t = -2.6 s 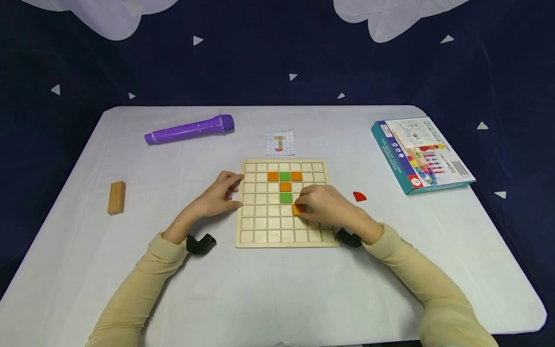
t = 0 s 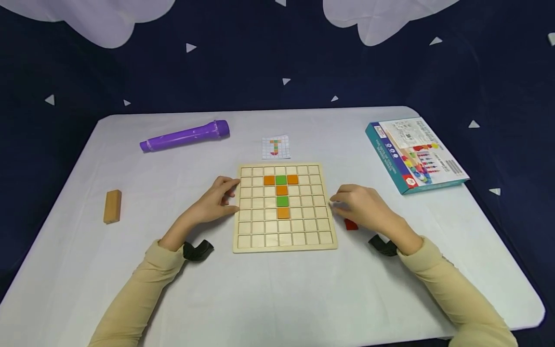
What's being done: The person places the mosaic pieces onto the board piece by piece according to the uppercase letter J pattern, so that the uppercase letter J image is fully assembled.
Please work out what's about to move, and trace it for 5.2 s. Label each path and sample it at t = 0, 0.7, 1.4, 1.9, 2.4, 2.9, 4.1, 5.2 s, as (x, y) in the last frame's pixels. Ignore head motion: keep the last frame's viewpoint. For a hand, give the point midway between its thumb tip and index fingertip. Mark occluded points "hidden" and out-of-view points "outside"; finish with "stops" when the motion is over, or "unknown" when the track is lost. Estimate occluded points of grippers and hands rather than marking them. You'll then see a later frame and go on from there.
red quarter-circle tile: hidden (356, 199) (358, 198) (361, 204) (340, 204) (321, 214) (286, 227) (282, 225)
right hand: (334, 207) (351, 200) (356, 201) (361, 200) (346, 200) (326, 210) (291, 225) (287, 223)

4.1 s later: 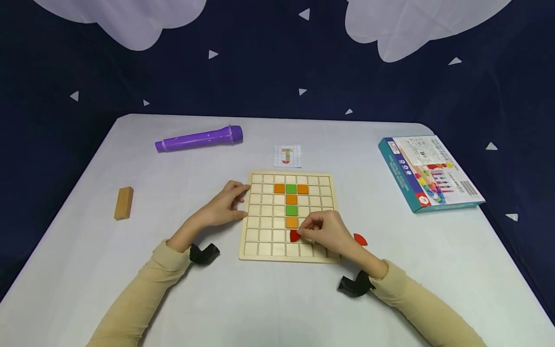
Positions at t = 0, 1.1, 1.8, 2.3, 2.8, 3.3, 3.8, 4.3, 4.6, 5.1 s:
red quarter-circle tile: (360, 240) (360, 240) (360, 240) (360, 240) (359, 238) (358, 237) (355, 232) (348, 230) (347, 229) (331, 220)
right hand: (300, 233) (296, 231) (317, 224) (346, 224) (358, 237) (358, 241) (360, 233) (349, 234) (349, 232) (332, 223)

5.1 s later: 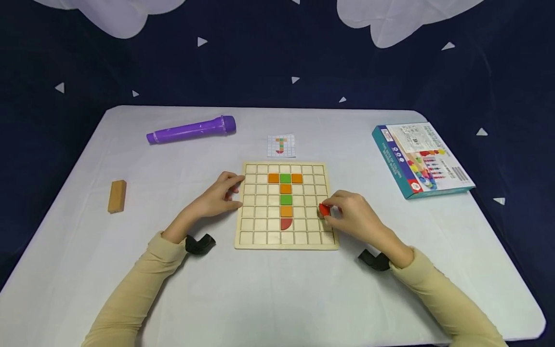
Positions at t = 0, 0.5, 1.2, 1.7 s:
red quarter-circle tile: (324, 209) (297, 214) (276, 223) (273, 222)
right hand: (326, 212) (299, 217) (280, 227) (276, 226)

